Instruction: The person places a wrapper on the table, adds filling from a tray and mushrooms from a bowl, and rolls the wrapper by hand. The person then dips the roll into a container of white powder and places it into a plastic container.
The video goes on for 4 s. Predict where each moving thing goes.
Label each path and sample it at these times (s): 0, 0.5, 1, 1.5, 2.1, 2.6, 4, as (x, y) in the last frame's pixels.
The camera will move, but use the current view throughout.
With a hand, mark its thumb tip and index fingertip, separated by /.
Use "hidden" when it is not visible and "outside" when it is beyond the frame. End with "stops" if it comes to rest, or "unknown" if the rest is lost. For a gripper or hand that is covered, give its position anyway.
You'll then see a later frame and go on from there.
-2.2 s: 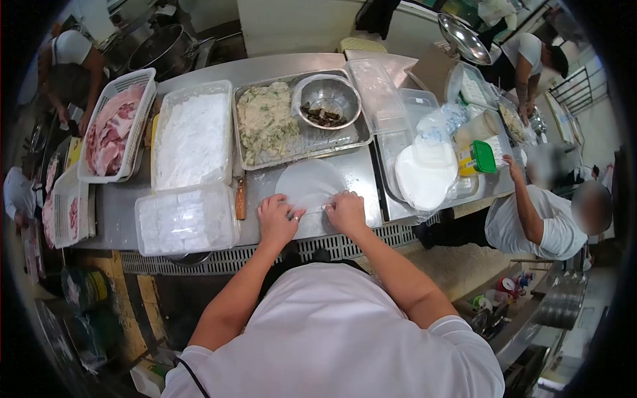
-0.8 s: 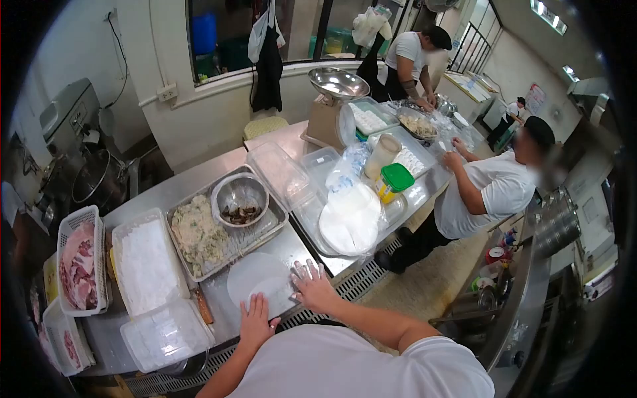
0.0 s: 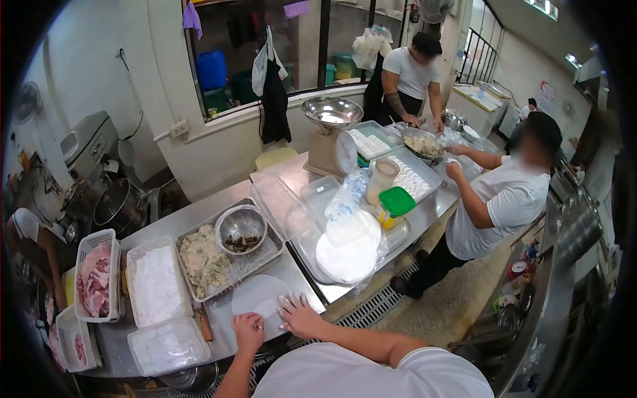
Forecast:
right hand: (284, 326)/(281, 308) (284, 326)/(279, 308) (276, 330)/(272, 312) (271, 335)/(269, 316) (270, 334)/(269, 316) (271, 332)/(266, 314) (214, 279)/(215, 279)

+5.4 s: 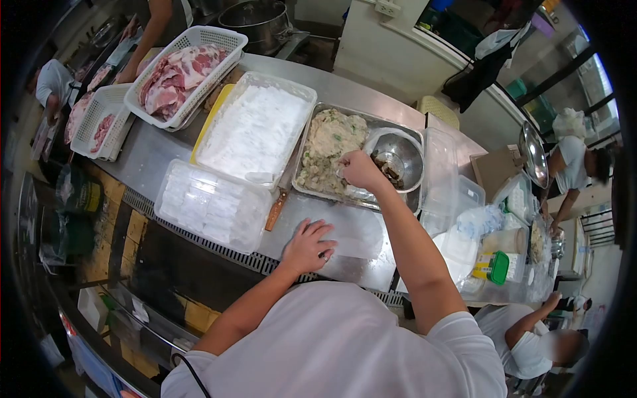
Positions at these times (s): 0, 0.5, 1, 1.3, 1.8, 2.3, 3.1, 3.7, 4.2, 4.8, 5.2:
portion of pale green-flecked filling: hidden (349, 177) (344, 189) (345, 185) (343, 242) (339, 245) (340, 246) stops
right hand: (338, 171)/(338, 167) (344, 172)/(339, 172) (348, 193)/(345, 190) (346, 189)/(341, 186) (348, 247)/(344, 243) (352, 252)/(351, 249) (353, 256)/(353, 242) (387, 214)/(389, 200) (392, 171)/(389, 167) (396, 177)/(390, 174) (397, 179)/(395, 176)

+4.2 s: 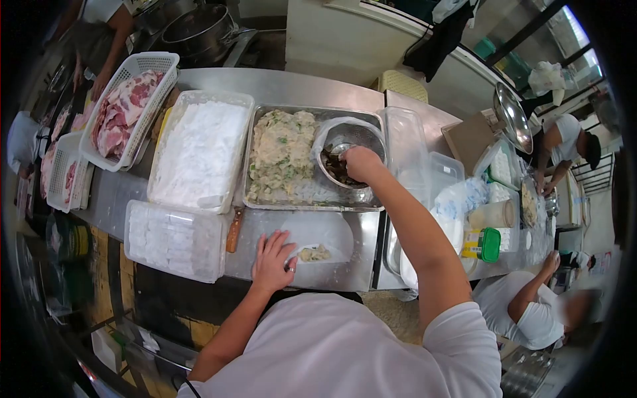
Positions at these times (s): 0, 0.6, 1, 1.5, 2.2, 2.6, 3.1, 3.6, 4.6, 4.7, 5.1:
dark mushroom piece: hidden hidden hidden (344, 163) (310, 255) (314, 256) (314, 256) (314, 256) hidden hidden hidden
left hand: (294, 261)/(294, 246) (293, 260)/(294, 246) (293, 260)/(294, 246) (293, 259)/(294, 246) (293, 260)/(293, 247) (293, 261)/(294, 247) (292, 261)/(292, 247) (288, 241)/(281, 239) (307, 275)/(312, 266) (307, 275)/(311, 261) (303, 280)/(314, 255)
right hand: (351, 164)/(348, 160) (356, 170)/(350, 167) (358, 172)/(356, 168) (348, 168)/(348, 164) (318, 259)/(315, 253) (322, 238)/(321, 222) (329, 257)/(339, 226) (339, 247)/(343, 253) (321, 272)/(321, 265) (316, 271)/(315, 265) (316, 277)/(315, 264)

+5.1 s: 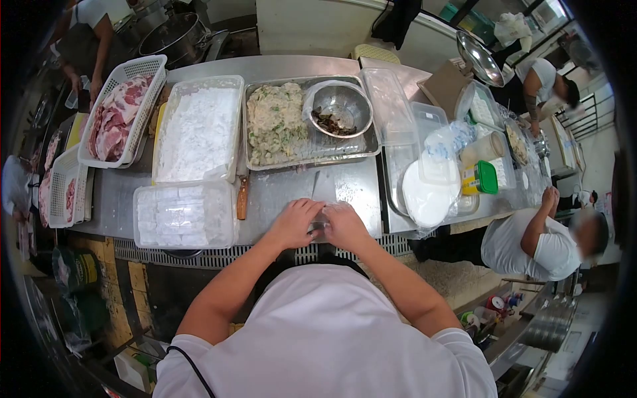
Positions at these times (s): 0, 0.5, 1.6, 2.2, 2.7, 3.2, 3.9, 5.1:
round translucent wrapper: (321, 199) (327, 220) (330, 215) (332, 211) (322, 214) (325, 214) (330, 214) (325, 204)
left hand: (316, 233)/(323, 204) (319, 245)/(325, 232) (324, 216)/(328, 209) (327, 221)/(331, 209) (321, 227)/(324, 215) (321, 228)/(324, 216) (322, 224)/(325, 214) (320, 209)/(323, 197)
right hand: (328, 226)/(325, 213) (333, 247)/(332, 232) (336, 222)/(337, 216) (328, 183)/(332, 163) (280, 180)/(279, 161) (329, 195)/(308, 175) (352, 222)/(338, 190) (331, 213)/(332, 199)

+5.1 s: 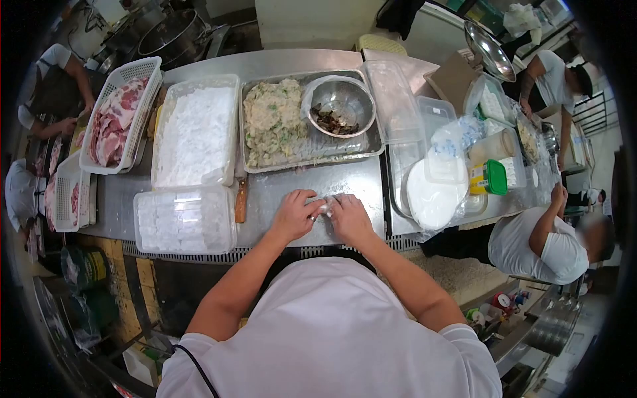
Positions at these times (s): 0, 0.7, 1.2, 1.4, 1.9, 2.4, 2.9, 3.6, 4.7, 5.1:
round translucent wrapper: (324, 207) (255, 158) (215, 167) (216, 168) hidden hidden hidden hidden hidden hidden
round translucent wrapper: hidden hidden hidden hidden hidden (436, 189) (421, 194) (312, 197) stops
left hand: (319, 212)/(322, 200) (289, 218)/(282, 204) (289, 220)/(282, 209) (289, 221)/(284, 210) (293, 223)/(288, 211) (327, 223)/(328, 211) (332, 225)/(334, 209) (290, 229)/(294, 221) (295, 221)/(297, 211) (295, 220)/(296, 211)
right hand: (331, 216)/(332, 201) (257, 167)/(253, 148) (209, 161)/(212, 155) (210, 163)/(214, 158) (230, 177)/(228, 170) (406, 218)/(414, 210) (397, 217)/(401, 214) (334, 228)/(335, 221) (261, 155)/(260, 149) (253, 166)/(258, 164)

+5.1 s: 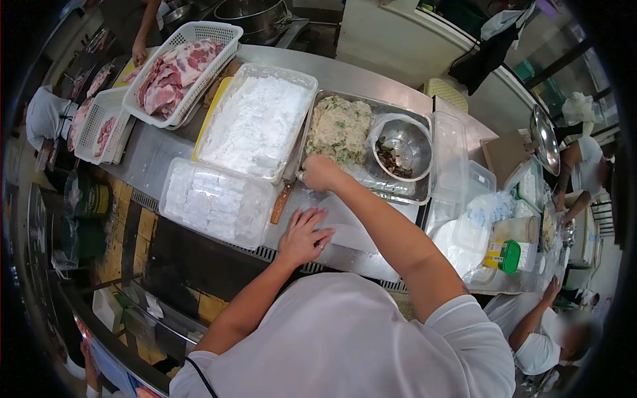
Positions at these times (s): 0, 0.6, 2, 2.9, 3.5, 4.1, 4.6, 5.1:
portion of pale green-flecked filling: hidden (334, 171) (337, 234) (344, 236) (338, 238) (344, 237) stops
right hand: (306, 176)/(309, 175) (332, 176)/(332, 174) (341, 241)/(341, 239) (355, 241)/(356, 234) (346, 245)/(343, 237) (361, 204)/(357, 193) (341, 172)/(334, 172) (329, 177)/(322, 176)

